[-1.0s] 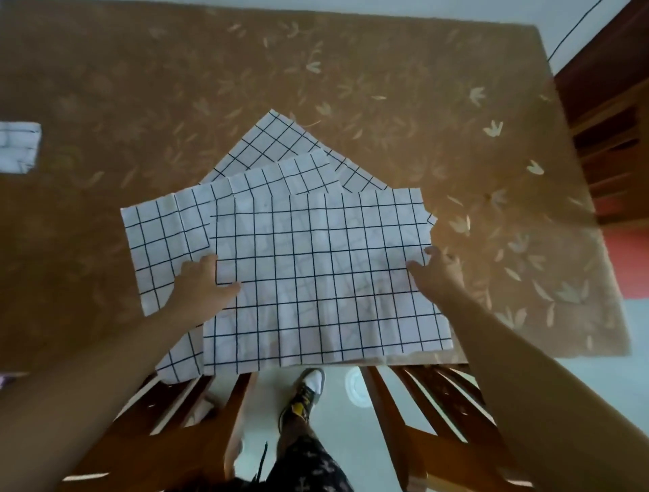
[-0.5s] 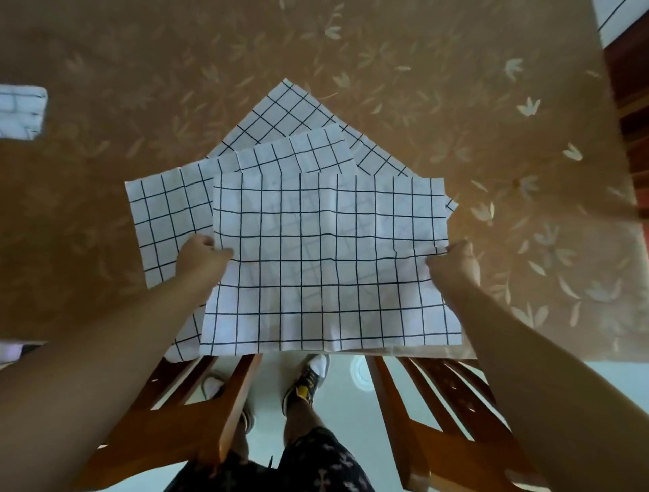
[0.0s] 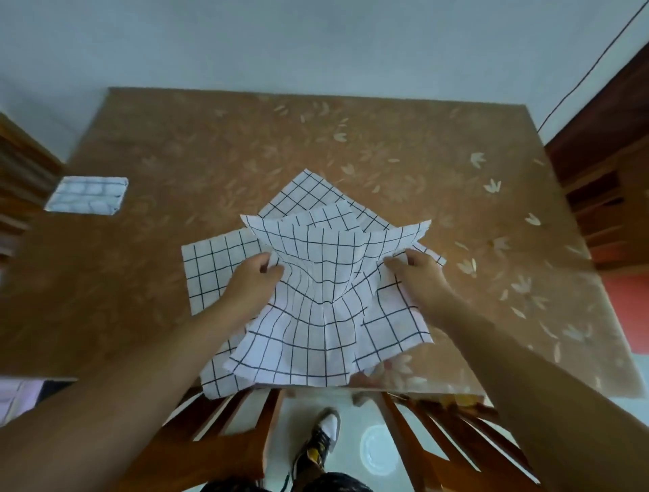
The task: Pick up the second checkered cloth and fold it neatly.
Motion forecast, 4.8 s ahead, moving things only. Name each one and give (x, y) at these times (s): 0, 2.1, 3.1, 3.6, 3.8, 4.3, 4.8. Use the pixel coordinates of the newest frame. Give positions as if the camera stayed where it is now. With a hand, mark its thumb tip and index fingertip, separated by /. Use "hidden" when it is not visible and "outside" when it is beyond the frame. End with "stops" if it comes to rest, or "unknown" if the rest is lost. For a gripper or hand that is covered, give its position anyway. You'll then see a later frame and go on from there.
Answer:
white checkered cloth: (327, 294) (94, 268) (43, 285) (35, 280) (32, 291) (67, 328) (8, 312)
left hand: (280, 264)/(274, 278) outside outside outside outside (70, 285)/(102, 287) outside/(12, 216)
right hand: (385, 257)/(397, 271) (119, 212)/(108, 218) (207, 309)/(199, 311) (161, 249)/(163, 269) (81, 223)/(98, 250) outside/(31, 238) (236, 254)/(205, 285)

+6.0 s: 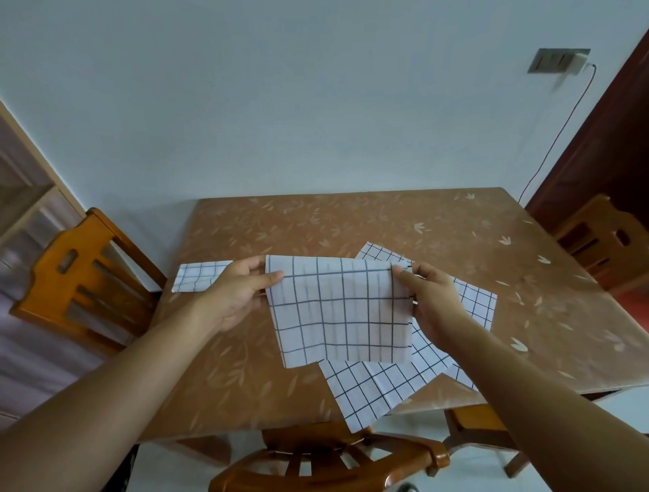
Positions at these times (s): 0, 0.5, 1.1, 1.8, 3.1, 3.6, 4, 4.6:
white checkered cloth: (341, 309) (338, 311) (343, 310) (356, 310) (491, 288) (460, 284) (459, 286) (490, 284)
left hand: (283, 275)/(287, 265) (282, 267)/(286, 261) (285, 261)/(274, 246) (309, 275)/(308, 279) (466, 259)/(461, 261) (452, 260)/(445, 259) (456, 251)/(447, 252) (452, 249)/(446, 246)
right hand: (393, 270)/(396, 281) (394, 278)/(389, 266) (401, 273)/(392, 270) (421, 292)/(422, 295) (517, 253)/(513, 222) (501, 270)/(502, 270) (496, 263)/(490, 262) (518, 239)/(520, 242)

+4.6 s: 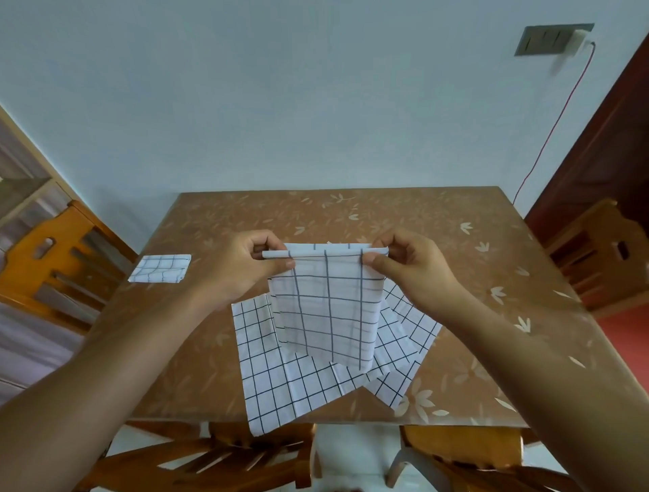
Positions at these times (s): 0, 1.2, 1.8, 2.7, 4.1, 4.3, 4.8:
white checkered cloth: (328, 302) (313, 292) (310, 330) (245, 313) (413, 446) (507, 482) (534, 431)
left hand: (296, 262)/(288, 258) (282, 239)/(283, 242) (311, 260)/(308, 266) (185, 257)/(221, 256) (370, 358)/(393, 386) (453, 431)/(479, 430) (493, 390)/(473, 336)
right hand: (361, 255)/(369, 258) (359, 271)/(349, 264) (327, 285)/(348, 303) (266, 297)/(260, 292) (485, 460)/(488, 451) (580, 484)/(590, 483) (588, 461)/(591, 435)

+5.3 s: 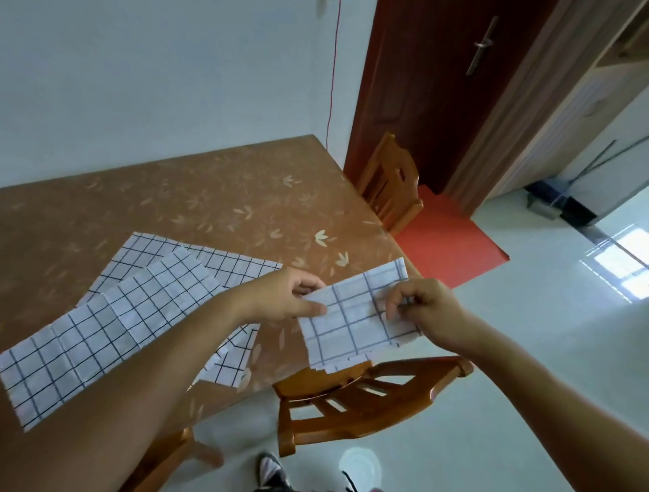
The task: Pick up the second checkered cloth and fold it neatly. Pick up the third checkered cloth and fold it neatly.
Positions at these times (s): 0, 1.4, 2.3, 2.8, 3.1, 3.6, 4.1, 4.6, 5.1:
white checkered cloth: (355, 315) (400, 234) (344, 215) stops
left hand: (330, 309)/(335, 299) (385, 243)/(387, 234) (339, 221)/(330, 217) (344, 218)/(326, 209) (345, 219)/(322, 207) (329, 252)/(304, 247) (309, 384)/(272, 375) outside outside
right hand: (406, 317)/(386, 320) (415, 228)/(410, 220) (355, 218)/(348, 203) (344, 216)/(337, 204) (348, 218)/(338, 200) (353, 229)/(343, 227) (327, 304)/(307, 287) (247, 418)/(218, 385) (183, 383)/(172, 356)

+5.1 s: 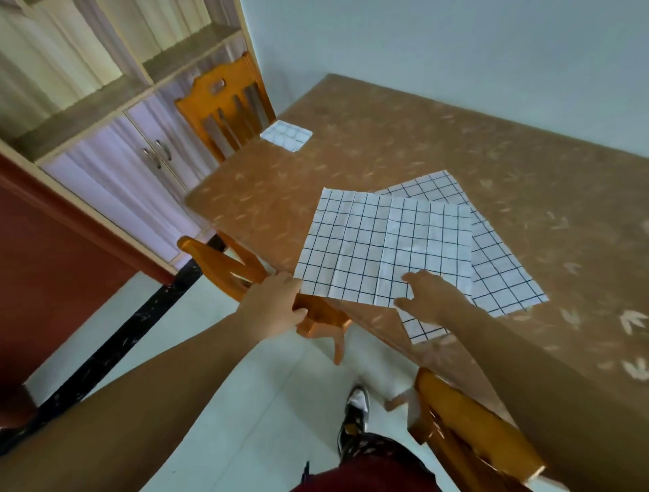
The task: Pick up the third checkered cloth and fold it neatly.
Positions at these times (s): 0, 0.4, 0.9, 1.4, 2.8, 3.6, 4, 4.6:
white checkered cloth: (385, 246) (385, 246) (385, 246) (385, 246) (440, 203) (436, 262) (450, 244) (449, 228)
left hand: (312, 308)/(303, 293) (323, 282)/(329, 259) (319, 303)/(345, 266) (306, 283)/(318, 282) (369, 146)/(374, 153) (395, 172)/(396, 170) (403, 163)/(405, 158) (408, 144)/(405, 146)
right hand: (395, 300)/(402, 276) (405, 309)/(415, 278) (396, 308)/(421, 285) (393, 306)/(408, 292) (460, 175)/(442, 176) (529, 249)/(546, 234) (568, 257)/(570, 251) (577, 255)/(570, 259)

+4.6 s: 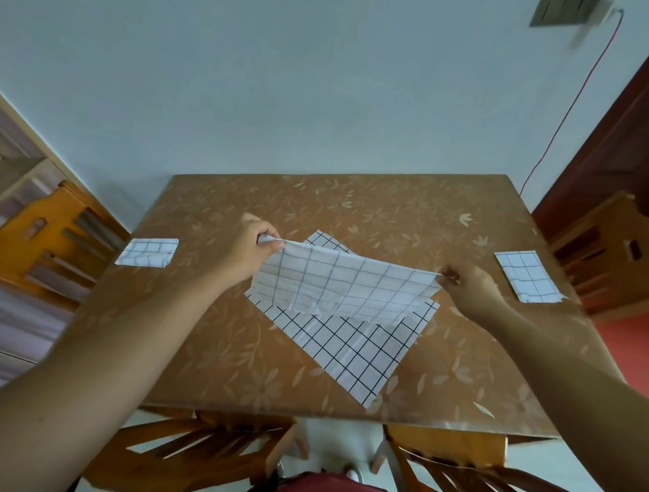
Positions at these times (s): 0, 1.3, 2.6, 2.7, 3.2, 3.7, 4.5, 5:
white checkered cloth: (345, 284) (340, 269) (300, 272) (300, 273) (320, 281) (294, 294) (287, 285) (279, 283)
left hand: (281, 243)/(279, 245) (282, 247)/(285, 246) (246, 237)/(247, 242) (244, 236)/(245, 245) (274, 269)/(276, 239) (260, 267)/(262, 271) (240, 260)/(246, 260) (231, 270)/(234, 263)
right hand: (440, 277)/(438, 281) (376, 233)/(362, 232) (358, 245)/(353, 250) (357, 247)/(361, 256) (321, 234)/(344, 243) (339, 279)/(354, 282) (316, 288)/(308, 280) (307, 275)/(295, 265)

